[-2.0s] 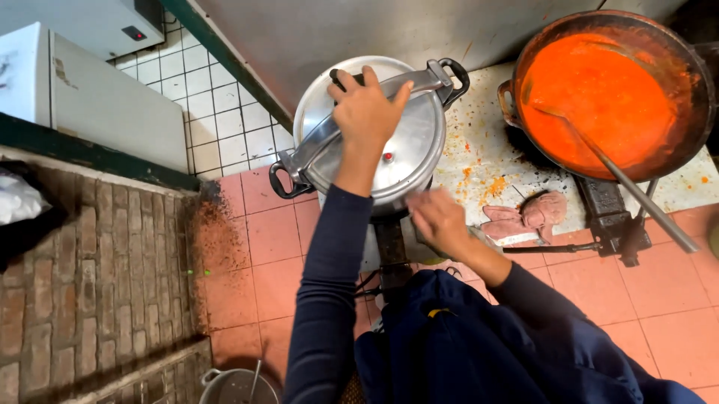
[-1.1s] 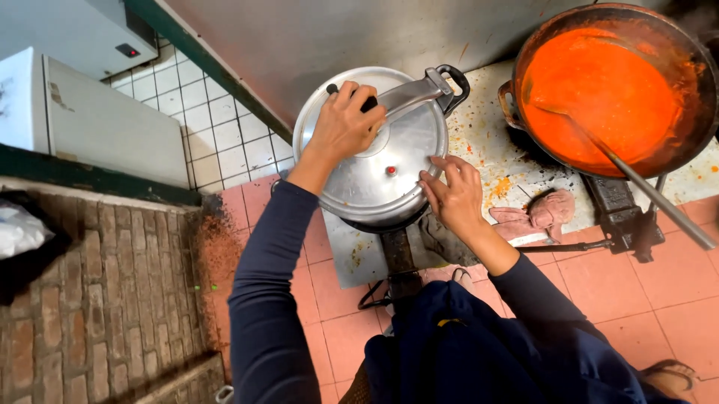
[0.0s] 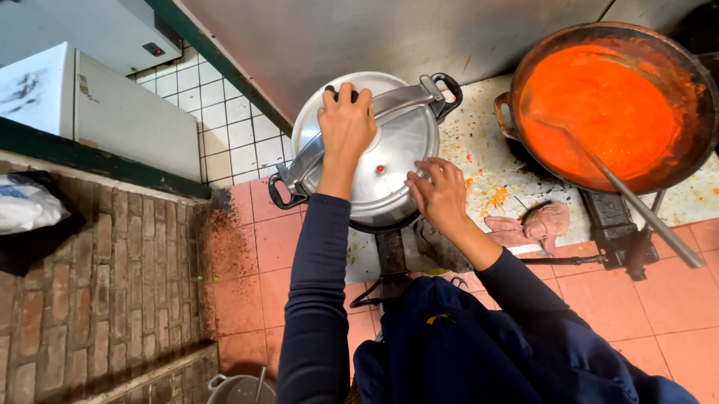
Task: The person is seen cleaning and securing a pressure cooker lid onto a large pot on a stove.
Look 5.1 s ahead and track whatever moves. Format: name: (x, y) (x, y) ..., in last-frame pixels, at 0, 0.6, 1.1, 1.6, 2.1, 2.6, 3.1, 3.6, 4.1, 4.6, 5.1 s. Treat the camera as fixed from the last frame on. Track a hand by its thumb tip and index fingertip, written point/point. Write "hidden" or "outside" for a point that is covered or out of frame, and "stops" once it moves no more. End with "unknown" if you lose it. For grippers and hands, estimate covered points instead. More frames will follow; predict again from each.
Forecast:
black pressure cooker lid knob: (347, 102) (351, 106) (347, 112) (348, 102) (349, 104) (346, 110) (337, 113) (347, 106) (348, 105) (336, 117) (343, 111)
left hand: (369, 107)/(364, 100) (366, 125)/(366, 120) (362, 100)/(359, 73) (362, 104)/(358, 99) (366, 112)/(369, 103) (354, 122)/(334, 93) (276, 168)/(281, 177) (278, 168)/(284, 176) (278, 166)/(283, 174) (279, 166)/(287, 176) (276, 176)/(285, 182)
right hand: (409, 183)/(412, 175) (408, 184)/(409, 174) (407, 184)/(408, 175) (413, 184)/(413, 176) (415, 185)/(414, 174) (379, 139)/(374, 107) (337, 146)/(324, 125) (329, 121)/(329, 113) (322, 116)/(332, 97) (339, 155)/(312, 129) (334, 139)/(337, 124)

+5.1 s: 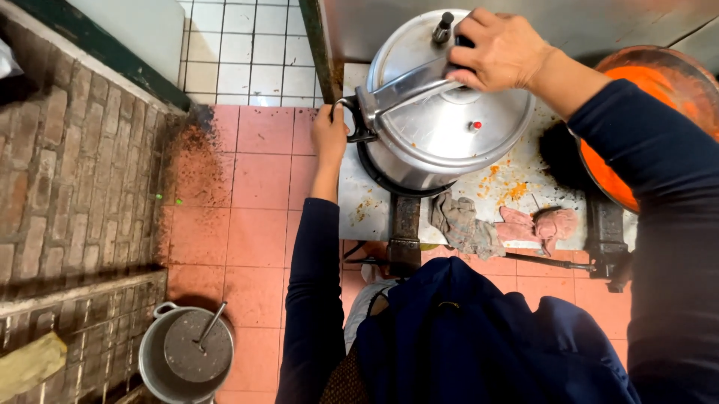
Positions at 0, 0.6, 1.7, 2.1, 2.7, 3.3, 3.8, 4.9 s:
black pressure cooker lid knob: (475, 47) (481, 41) (478, 54) (485, 40) (485, 40) (486, 37) (495, 51) hidden
left hand: (338, 103)/(342, 113) (330, 116)/(344, 119) (351, 130)/(357, 116) (339, 135)/(340, 122) (337, 150)/(338, 141) (338, 130)/(332, 124) (348, 128)/(347, 124) (331, 125)/(333, 104)
right hand: (451, 78)/(461, 61) (458, 51)/(469, 53) (457, 72)/(462, 48) unknown

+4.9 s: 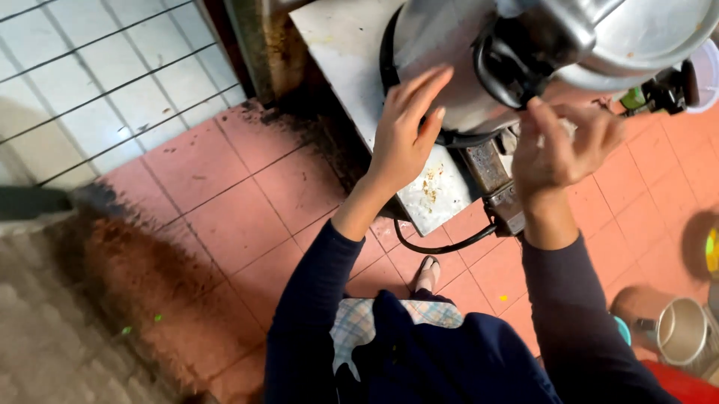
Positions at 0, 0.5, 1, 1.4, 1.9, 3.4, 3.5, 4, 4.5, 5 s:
right hand: (528, 108)/(529, 104) (539, 83)/(541, 85) (521, 90)/(535, 90) (529, 122)/(541, 108) (567, 208)/(573, 202) outside outside outside outside outside

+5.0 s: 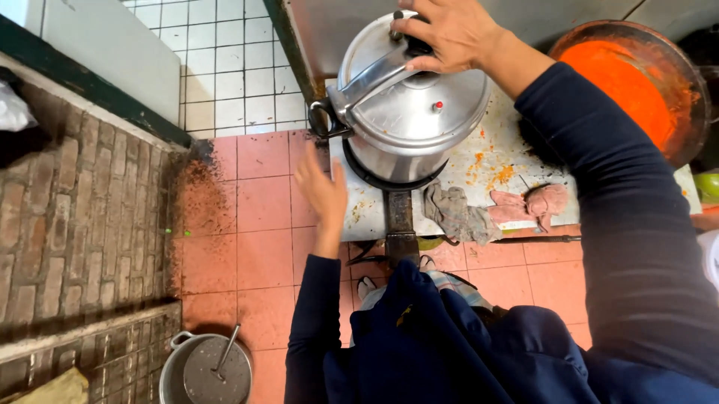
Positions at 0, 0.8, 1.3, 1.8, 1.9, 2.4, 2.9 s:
left hand: (336, 160)/(309, 142) (423, 191)/(420, 177) (413, 209)/(411, 197) (393, 263)/(391, 261) (393, 263)/(390, 263) (390, 261)/(391, 259) (400, 265)/(390, 265)
right hand: (408, 70)/(398, 27) (402, 60)/(412, 50) unknown

